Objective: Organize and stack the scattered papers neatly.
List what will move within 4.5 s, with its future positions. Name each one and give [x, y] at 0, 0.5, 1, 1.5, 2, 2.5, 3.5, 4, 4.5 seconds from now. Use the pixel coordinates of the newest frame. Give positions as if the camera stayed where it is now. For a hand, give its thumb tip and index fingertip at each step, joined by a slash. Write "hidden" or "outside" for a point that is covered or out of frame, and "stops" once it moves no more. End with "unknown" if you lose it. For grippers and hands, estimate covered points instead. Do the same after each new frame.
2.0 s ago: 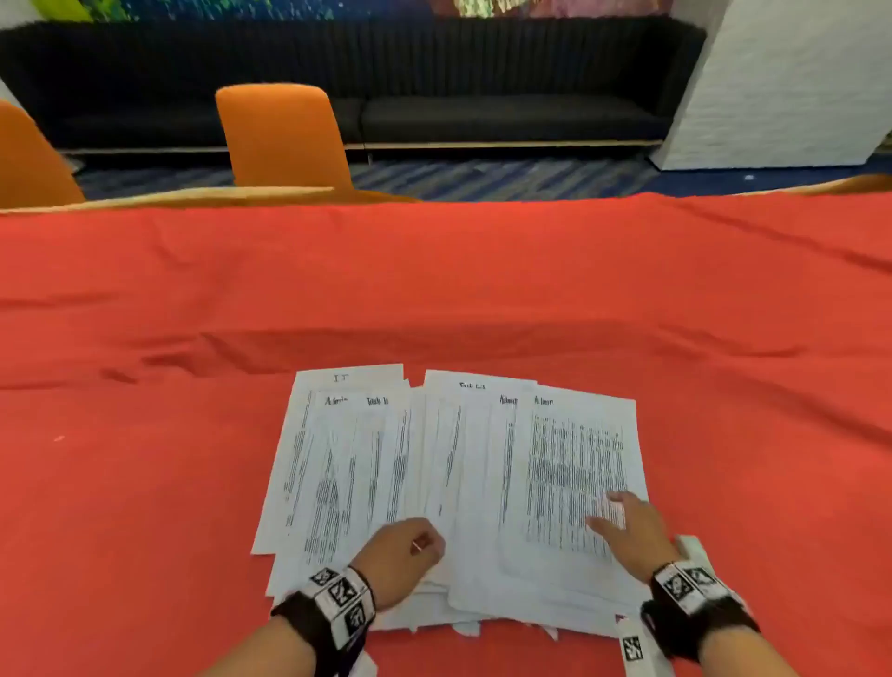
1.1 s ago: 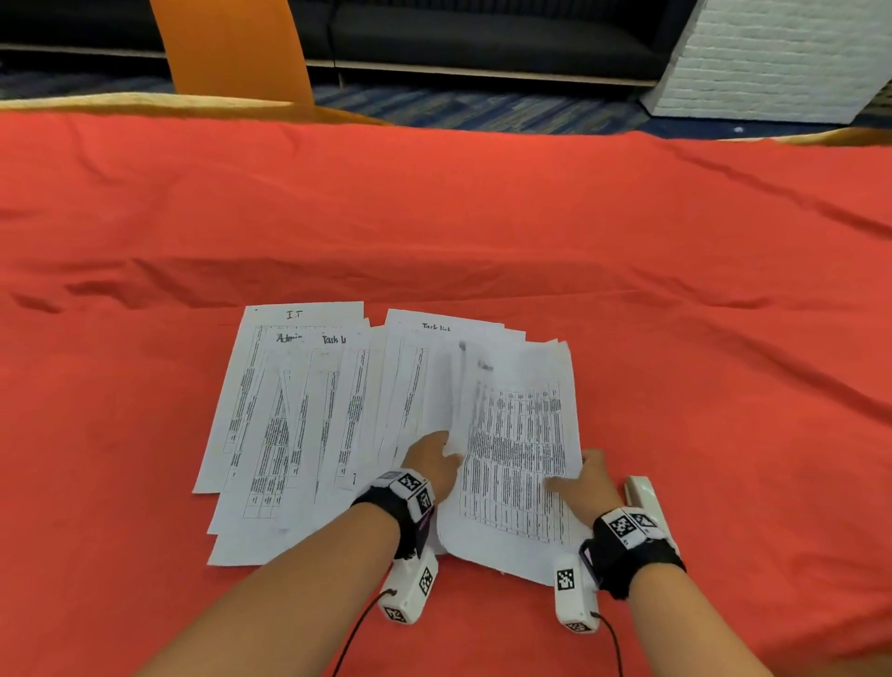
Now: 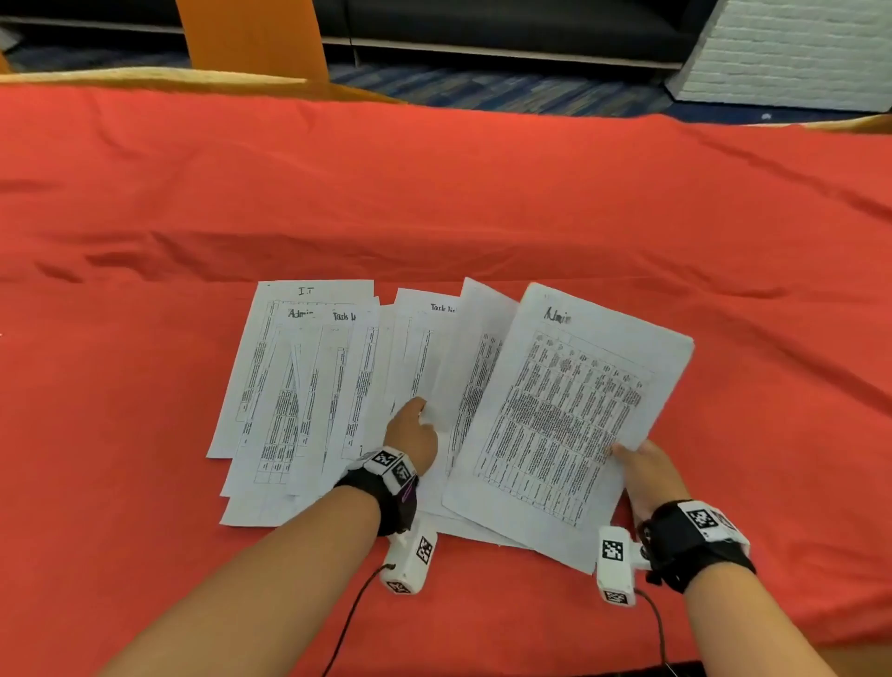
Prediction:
stack of printed sheets headed Admin: [564, 422] [525, 415] [582, 410] [556, 414] [545, 413] [481, 401] [562, 420] [573, 412] [567, 413]
left hand: [421, 422]/[431, 405] [437, 425]/[446, 408] [439, 443]/[406, 402] [423, 429]/[406, 409] [390, 416]/[385, 397] [384, 409]/[387, 402] [425, 441]/[389, 405] [405, 419]/[399, 413] [391, 419]/[378, 391]
right hand: [608, 441]/[599, 424] [553, 440]/[560, 414] [601, 439]/[612, 417] [573, 440]/[584, 414] [574, 434]/[576, 412] [517, 419]/[520, 389] [580, 432]/[595, 425] [602, 436]/[604, 417] [598, 440]/[601, 424]

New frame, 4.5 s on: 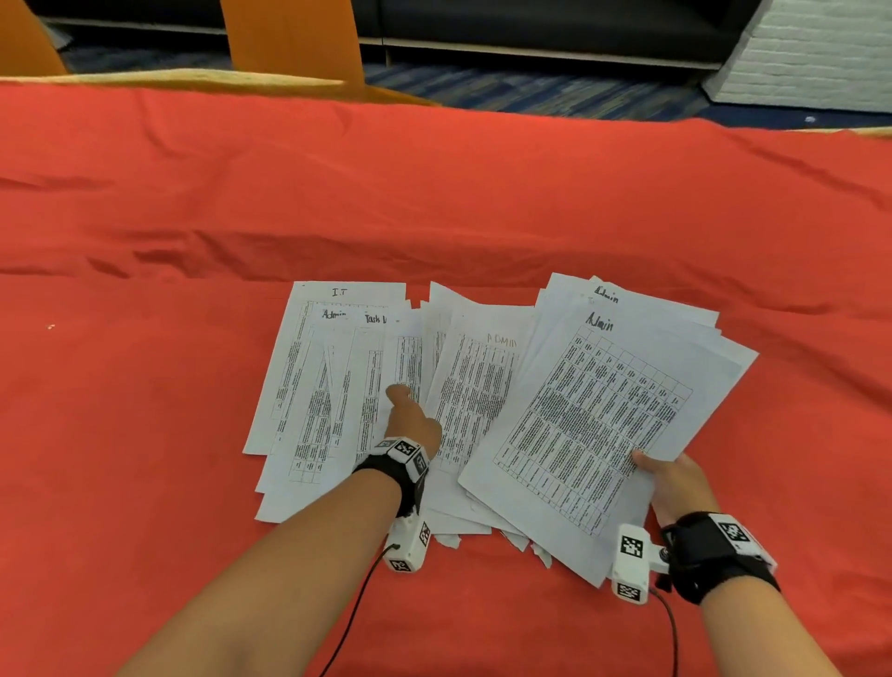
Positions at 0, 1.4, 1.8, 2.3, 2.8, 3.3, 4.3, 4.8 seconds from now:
stack of printed sheets headed Admin: [599, 426] [402, 320] [365, 350] [351, 356] [344, 368] [353, 356] [384, 342] [387, 361]
left hand: [422, 424]/[409, 395] [325, 366]/[309, 336] [302, 339]/[287, 315] [278, 328]/[269, 309] [254, 297]/[263, 332] [240, 259]/[239, 304] [299, 331]/[289, 307] [314, 372]/[304, 353]
right hand: [632, 456]/[635, 439] [435, 367]/[447, 325] [407, 350]/[414, 317] [404, 340]/[408, 308] [392, 302]/[400, 326] [397, 361]/[406, 314] [437, 343]/[433, 330] [419, 381]/[425, 366]

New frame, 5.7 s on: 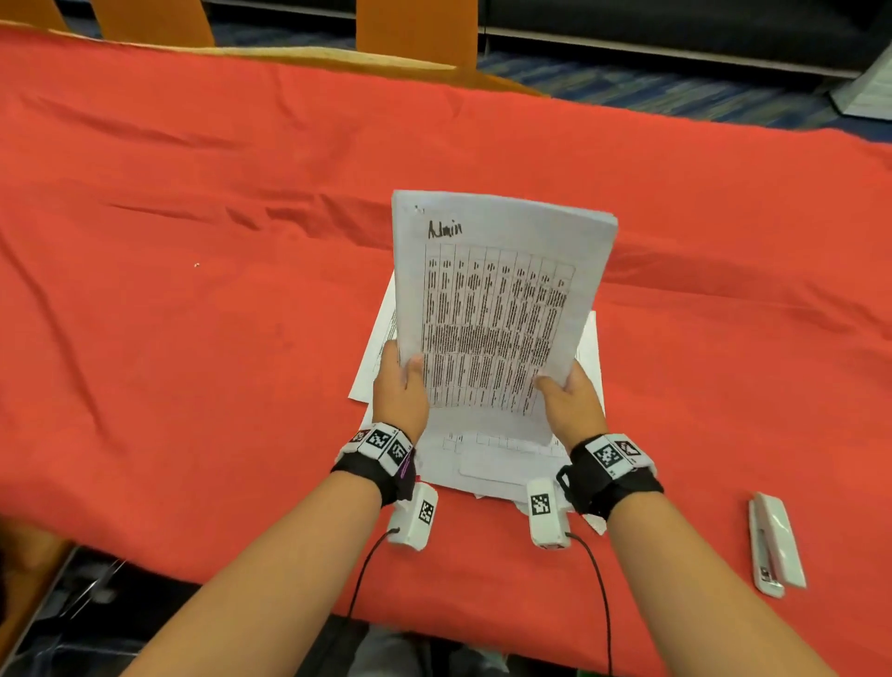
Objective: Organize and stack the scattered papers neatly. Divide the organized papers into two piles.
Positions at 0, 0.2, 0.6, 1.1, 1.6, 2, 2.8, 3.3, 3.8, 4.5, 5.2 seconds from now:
stack of printed sheets headed Admin: [495, 321] [426, 319] [268, 368] [273, 384] [261, 382] stops
stack of printed sheets headed Admin, IT and Task List: [481, 468] [481, 468] [481, 468] [347, 351] [409, 338] [482, 332] [566, 324] [555, 359] [527, 317] [493, 301] [503, 309]
left hand: [414, 353]/[416, 345] [349, 337]/[355, 328] [199, 372]/[202, 369] [263, 365]/[250, 347] [441, 395]/[425, 380] [432, 391]/[426, 369] [417, 397]/[392, 383] [388, 386]/[386, 379] [418, 357]/[408, 345] [439, 393]/[433, 352] [382, 371]/[372, 363]
right hand: [540, 374]/[535, 349] [495, 360]/[498, 358] [559, 425]/[606, 418] [566, 420]/[581, 424] [556, 438]/[569, 432] [549, 414]/[562, 412] [599, 414]/[606, 392] [608, 430]/[616, 410] [579, 416]/[590, 401] [552, 412]/[547, 386] [600, 420]/[608, 398]

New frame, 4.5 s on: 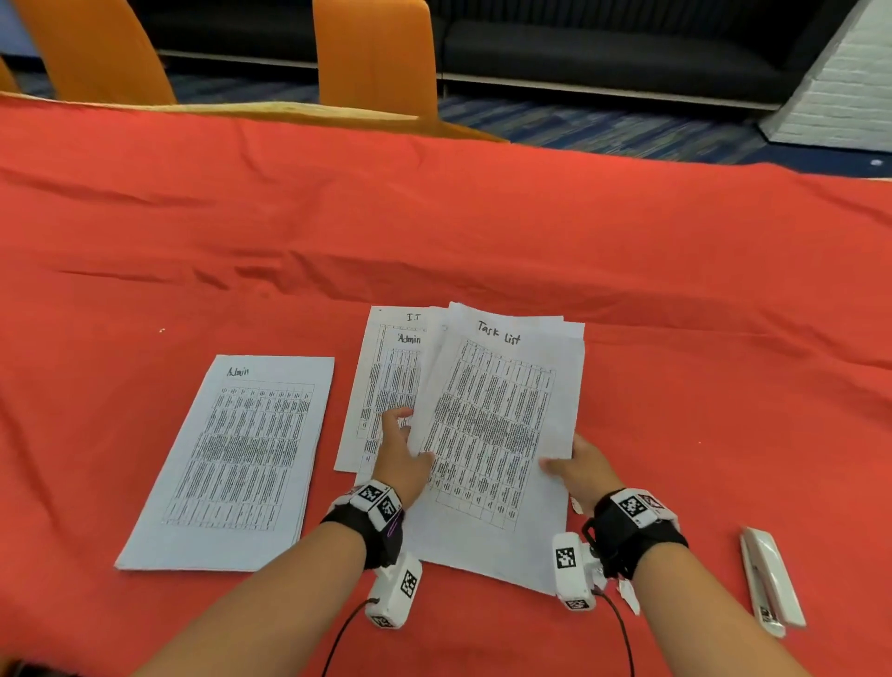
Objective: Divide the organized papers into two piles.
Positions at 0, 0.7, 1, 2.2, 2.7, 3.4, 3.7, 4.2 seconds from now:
stack of printed sheets headed Admin, IT and Task List: [488, 440] [511, 428] [516, 427] [485, 408] [488, 423] [491, 376] [488, 373] [486, 365]
left hand: [426, 455]/[416, 413] [364, 433]/[354, 424] [366, 436]/[356, 428] [417, 416]/[418, 408] [430, 432]/[428, 417] [436, 367]/[414, 342] [433, 354]/[420, 333] [424, 345]/[417, 323]
right hand: [541, 464]/[534, 438] [589, 467]/[594, 443] [595, 470]/[597, 446] [566, 459]/[563, 437] [566, 413]/[542, 422] [532, 384]/[537, 359] [527, 375]/[536, 350] [523, 359]/[534, 334]

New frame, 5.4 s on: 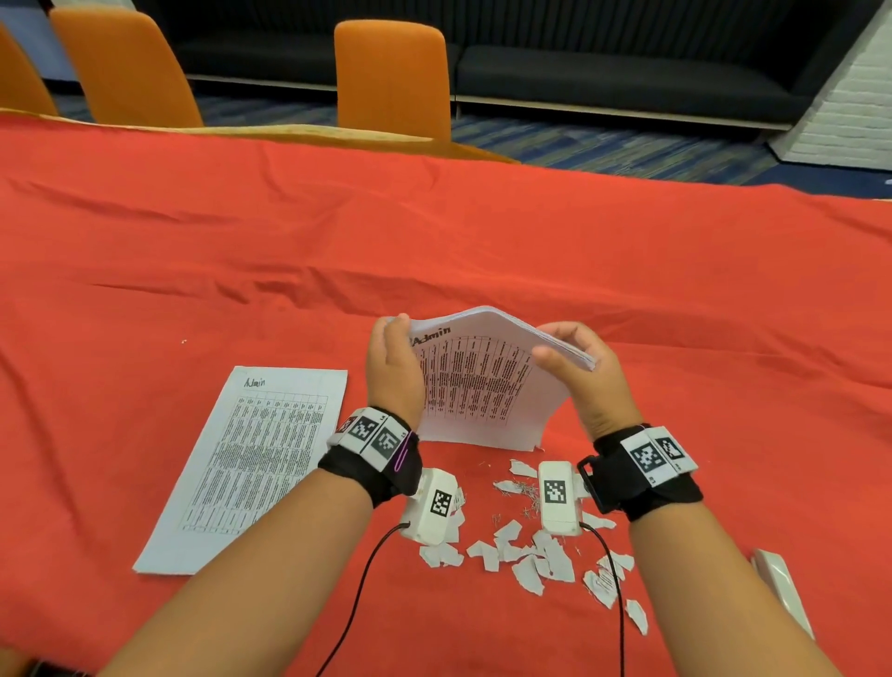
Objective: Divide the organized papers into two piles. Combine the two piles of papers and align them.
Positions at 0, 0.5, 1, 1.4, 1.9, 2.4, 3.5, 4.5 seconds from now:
stack of printed sheets headed Admin, IT and Task List: [485, 377] [488, 366] [487, 370] [500, 382] [365, 370] [259, 463] [531, 375] [531, 333]
left hand: [402, 316]/[414, 333] [416, 334]/[409, 314] [420, 362]/[419, 338] [428, 397]/[435, 379] [286, 370]/[285, 355] [197, 450]/[205, 426] [444, 393]/[450, 373] [490, 365]/[461, 356]
right hand: [533, 351]/[538, 339] [538, 345]/[532, 333] [522, 380]/[527, 366] [529, 421]/[522, 411] [428, 395]/[420, 392] [311, 466]/[312, 466] [577, 439]/[568, 411] [629, 436]/[631, 424]

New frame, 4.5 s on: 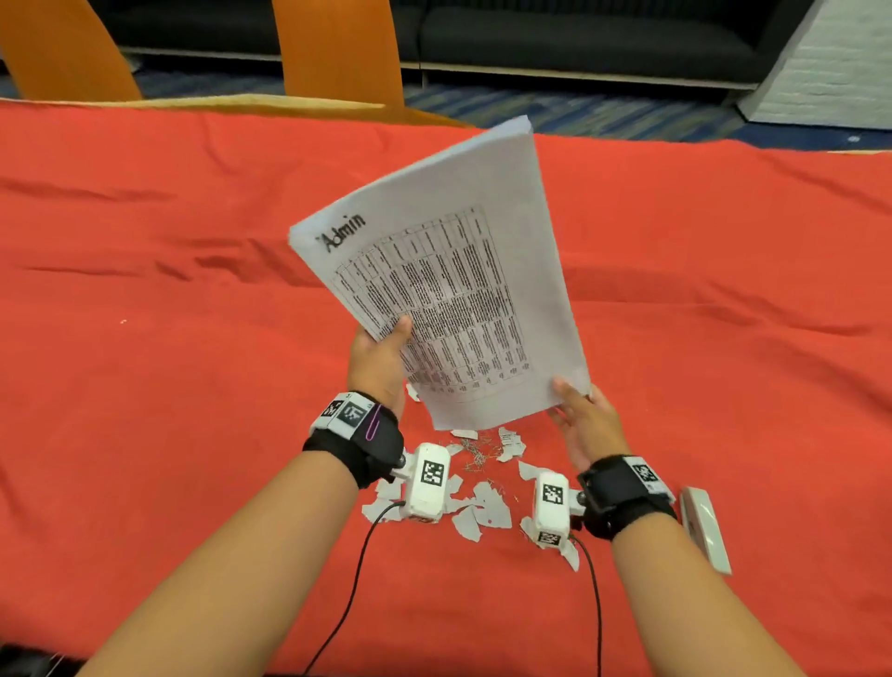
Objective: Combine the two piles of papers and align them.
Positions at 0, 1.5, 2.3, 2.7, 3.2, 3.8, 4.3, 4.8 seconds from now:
stack of printed sheets headed Admin, IT and Task List: [453, 286] [506, 389] [509, 394] [507, 390] [507, 389] stops
left hand: [408, 319]/[385, 313] [414, 377]/[407, 363] [409, 344]/[402, 364] [409, 345]/[405, 367] [406, 344]/[398, 374] [420, 367]/[409, 350] [426, 390]/[417, 368] [424, 384]/[417, 361]
right hand: [553, 383]/[557, 371] [590, 400]/[598, 383] [614, 354]/[617, 369] [613, 346]/[620, 364] [622, 354]/[608, 363] [575, 385]/[584, 365] [567, 405]/[579, 377] [572, 405]/[584, 371]

